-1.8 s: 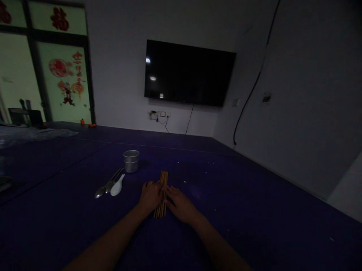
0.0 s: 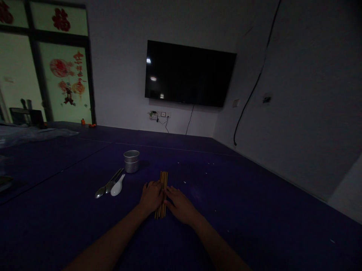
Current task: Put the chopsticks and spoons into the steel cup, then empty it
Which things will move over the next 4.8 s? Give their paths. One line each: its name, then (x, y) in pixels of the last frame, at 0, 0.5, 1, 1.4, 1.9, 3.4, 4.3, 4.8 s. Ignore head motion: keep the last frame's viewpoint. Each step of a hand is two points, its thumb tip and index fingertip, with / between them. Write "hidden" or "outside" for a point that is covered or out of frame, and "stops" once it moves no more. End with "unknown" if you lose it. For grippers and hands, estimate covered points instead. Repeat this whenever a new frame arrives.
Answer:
white ceramic soup spoon: (117, 187) (117, 187) (117, 187) (117, 187) (117, 187) (122, 178) (165, 185) (176, 182)
left hand: (162, 190)/(165, 187) (162, 190)/(164, 188) (161, 189)/(164, 186) (161, 189)/(164, 185) (161, 188)/(162, 188) (124, 179)/(119, 180) (167, 180)/(165, 185) (164, 185)/(168, 180)
right hand: (164, 203)/(162, 191) (164, 203)/(162, 190) (164, 203)/(162, 190) (164, 202)/(162, 190) (164, 202)/(162, 190) (169, 190)/(166, 193) (159, 206)/(162, 204) (175, 185)/(172, 187)

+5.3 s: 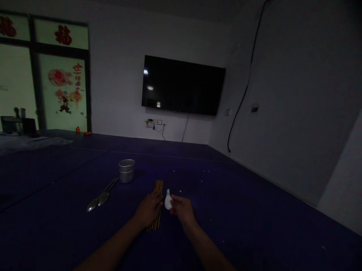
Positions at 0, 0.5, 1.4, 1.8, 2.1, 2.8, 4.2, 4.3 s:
steel spoon: (108, 193) (108, 193) (108, 193) (108, 193) (108, 193) (108, 193) (109, 188) (109, 185)
left hand: (161, 204)/(166, 198) (161, 204)/(165, 196) (160, 204)/(165, 196) (160, 204)/(164, 197) (160, 203)/(164, 196) (160, 204)/(165, 198) (107, 188)/(109, 189) (106, 185)/(107, 187)
right hand: (168, 199)/(167, 198) (167, 209)/(164, 201) (166, 209)/(165, 205) (166, 209)/(165, 205) (166, 209)/(165, 204) (165, 208)/(165, 202) (166, 202)/(164, 198) (166, 202)/(164, 198)

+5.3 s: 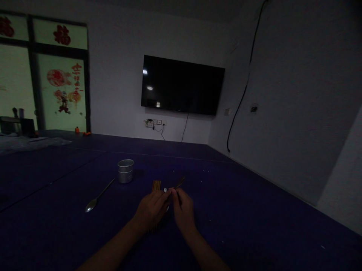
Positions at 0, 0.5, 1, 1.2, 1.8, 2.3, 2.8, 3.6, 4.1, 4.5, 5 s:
white ceramic soup spoon: (165, 194) (165, 194) (165, 194) (165, 194) (165, 194) (165, 194) (164, 202) (162, 201) stops
steel spoon: (175, 189) (181, 191) (172, 186) (176, 188) (174, 201) (172, 201) (172, 197) (172, 197) (171, 200) stops
left hand: (167, 202)/(172, 191) (169, 209)/(170, 201) (170, 208)/(167, 206) (169, 205)/(166, 201) (163, 204)/(164, 196) stops
right hand: (173, 191)/(169, 200) (184, 185)/(178, 189) (173, 190)/(169, 195) (177, 190)/(173, 196) (173, 204)/(172, 210) (172, 203)/(170, 204) (168, 204)/(165, 197) (167, 205)/(165, 196) (171, 203)/(169, 197) stops

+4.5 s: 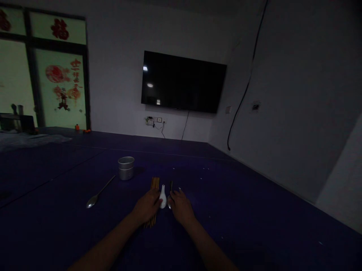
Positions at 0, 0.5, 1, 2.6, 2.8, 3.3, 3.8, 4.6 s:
long steel spoon: (100, 192) (100, 192) (100, 192) (174, 187) (180, 185) (174, 190) (179, 195) (179, 197)
left hand: (162, 200)/(163, 193) (161, 200)/(162, 194) (148, 187)/(145, 191) unknown
right hand: (170, 199)/(169, 193) (170, 199)/(168, 193) (170, 197)/(170, 190) (172, 185)/(166, 189) (182, 181)/(175, 186) (170, 188)/(168, 188) (178, 192)/(175, 196) (179, 194)/(175, 196)

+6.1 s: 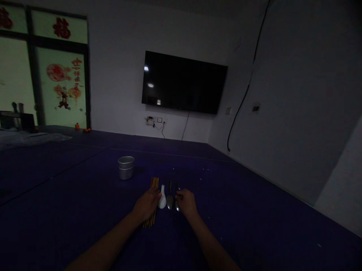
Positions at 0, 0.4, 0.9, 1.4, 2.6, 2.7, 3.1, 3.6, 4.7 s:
steel cup: (126, 168) (126, 168) (126, 168) (126, 168) (126, 167) (126, 167) (124, 167) (153, 171) (193, 184)
left hand: (161, 194)/(161, 191) (161, 194)/(161, 190) (160, 193)/(161, 190) (159, 194)/(161, 190) (129, 175)/(128, 163) (128, 175)/(128, 163) (130, 173)/(131, 168) (149, 184)/(153, 182) (150, 192)/(147, 198)

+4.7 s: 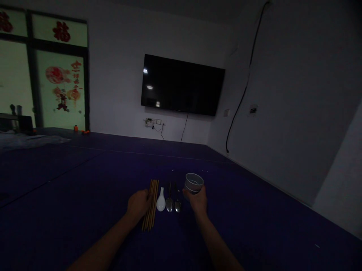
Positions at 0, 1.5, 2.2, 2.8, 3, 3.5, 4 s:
right hand: (185, 189)/(197, 182) (165, 200)/(163, 204) stops

